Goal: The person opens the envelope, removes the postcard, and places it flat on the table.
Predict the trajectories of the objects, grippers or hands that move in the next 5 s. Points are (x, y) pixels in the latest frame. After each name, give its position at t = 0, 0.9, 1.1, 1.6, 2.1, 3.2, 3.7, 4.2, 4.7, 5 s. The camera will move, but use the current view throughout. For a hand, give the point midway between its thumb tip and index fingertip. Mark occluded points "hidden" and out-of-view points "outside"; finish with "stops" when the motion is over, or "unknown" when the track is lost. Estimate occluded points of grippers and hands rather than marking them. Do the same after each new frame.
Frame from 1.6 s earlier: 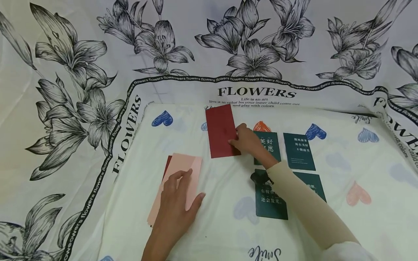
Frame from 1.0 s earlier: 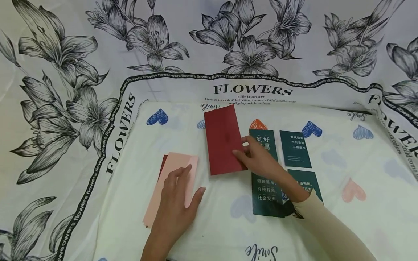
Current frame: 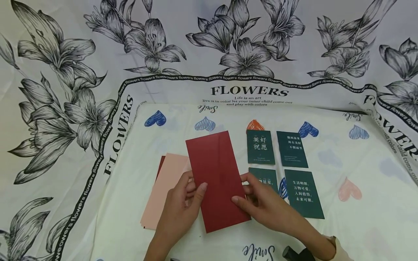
dark red envelope: (218, 181) (229, 186) (232, 189) (230, 185) (221, 181) (226, 181) (222, 181) (218, 181) stops
green postcard with white Chinese text: hidden hidden hidden hidden hidden hidden (248, 190) (244, 187) (261, 180) (277, 176)
left hand: (202, 182) (218, 193) (222, 195) (222, 195) (210, 189) (212, 192) (209, 189) (206, 188) (203, 186) (201, 184)
right hand: (228, 192) (237, 181) (241, 177) (238, 181) (252, 175) (244, 187) (248, 186) (260, 181) (279, 174) (293, 170)

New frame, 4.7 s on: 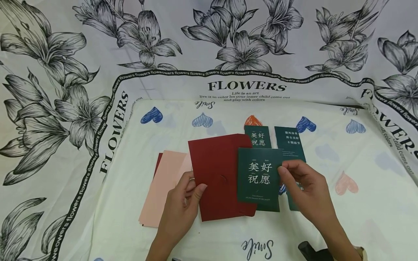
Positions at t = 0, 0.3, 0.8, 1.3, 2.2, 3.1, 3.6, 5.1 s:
dark red envelope: (216, 178) (215, 178) (215, 177) (216, 179) (215, 188) (215, 186) (218, 184) (229, 186)
green postcard with white Chinese text: (259, 177) (275, 173) (302, 162) (328, 152) (330, 145) (320, 147) stops
left hand: (201, 184) (199, 181) (199, 180) (199, 179) (194, 179) (196, 177) (198, 176) (214, 184)
right hand: (277, 170) (292, 166) (320, 158) (347, 147) (344, 138) (331, 142) (306, 138) (242, 179)

